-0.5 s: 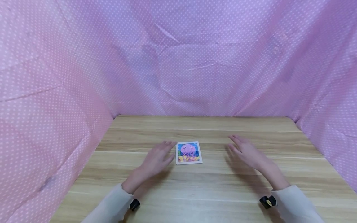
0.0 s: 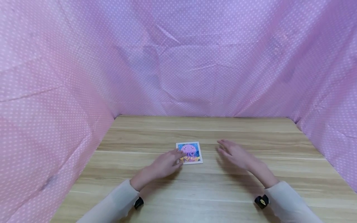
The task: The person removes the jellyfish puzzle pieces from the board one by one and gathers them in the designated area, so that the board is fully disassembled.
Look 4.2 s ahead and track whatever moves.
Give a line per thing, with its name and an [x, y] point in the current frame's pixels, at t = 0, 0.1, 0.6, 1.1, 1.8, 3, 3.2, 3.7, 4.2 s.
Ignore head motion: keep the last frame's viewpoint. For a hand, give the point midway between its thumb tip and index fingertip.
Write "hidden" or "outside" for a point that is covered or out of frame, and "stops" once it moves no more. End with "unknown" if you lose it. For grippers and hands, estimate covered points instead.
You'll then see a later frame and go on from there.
right hand: [219, 146] [216, 146] [207, 147] [199, 148] [187, 148] [183, 149] stops

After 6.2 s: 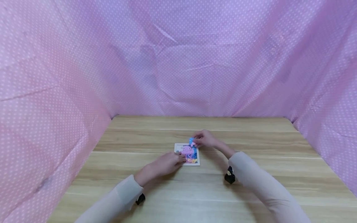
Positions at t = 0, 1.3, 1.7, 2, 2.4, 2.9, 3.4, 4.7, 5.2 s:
blue corner puzzle piece with pink tab: [192, 142] [211, 150] stops
right hand: [192, 141] [211, 149] [211, 146] [209, 142] [202, 142] [193, 142] [185, 147] [182, 150] [182, 150]

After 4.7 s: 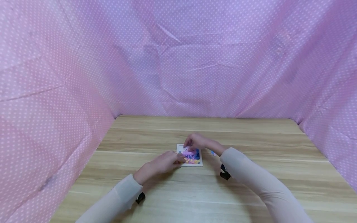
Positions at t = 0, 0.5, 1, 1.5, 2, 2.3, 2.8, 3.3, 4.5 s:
pink jellyfish face puzzle piece: [189, 149] [188, 149] [188, 148] [188, 147] [188, 146] [193, 139] [205, 140] [215, 145] [226, 152]
right hand: [185, 151] [185, 151] [185, 150] [185, 150] [185, 148] [189, 141] [203, 140] [214, 143] [226, 152]

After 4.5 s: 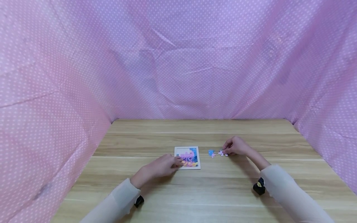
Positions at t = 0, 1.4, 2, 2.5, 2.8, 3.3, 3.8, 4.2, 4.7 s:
right hand: [223, 153] [222, 147] [207, 143] [196, 145] [192, 147] [191, 150] stops

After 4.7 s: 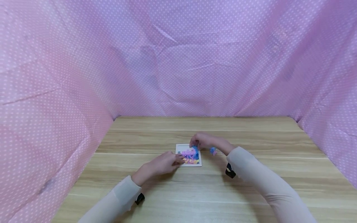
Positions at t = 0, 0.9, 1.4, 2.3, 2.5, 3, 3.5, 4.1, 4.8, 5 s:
blue and pink corner puzzle piece: [195, 148] [195, 148] [197, 145] [211, 144] [215, 144] [224, 143] [234, 144] [239, 150] stops
right hand: [194, 150] [194, 148] [195, 145] [211, 142] [215, 142] [225, 141] [235, 142] [239, 149] stops

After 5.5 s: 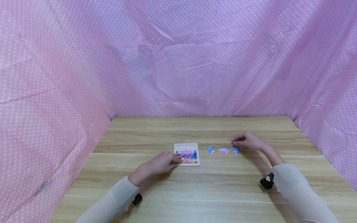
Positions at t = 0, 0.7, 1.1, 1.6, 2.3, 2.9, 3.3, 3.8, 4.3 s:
left hand: [179, 165] [179, 164] [179, 165] [179, 165] [179, 165] [179, 165] [184, 166] stops
right hand: [234, 144] [220, 141] [213, 141] [204, 144] [191, 153] [189, 156] stops

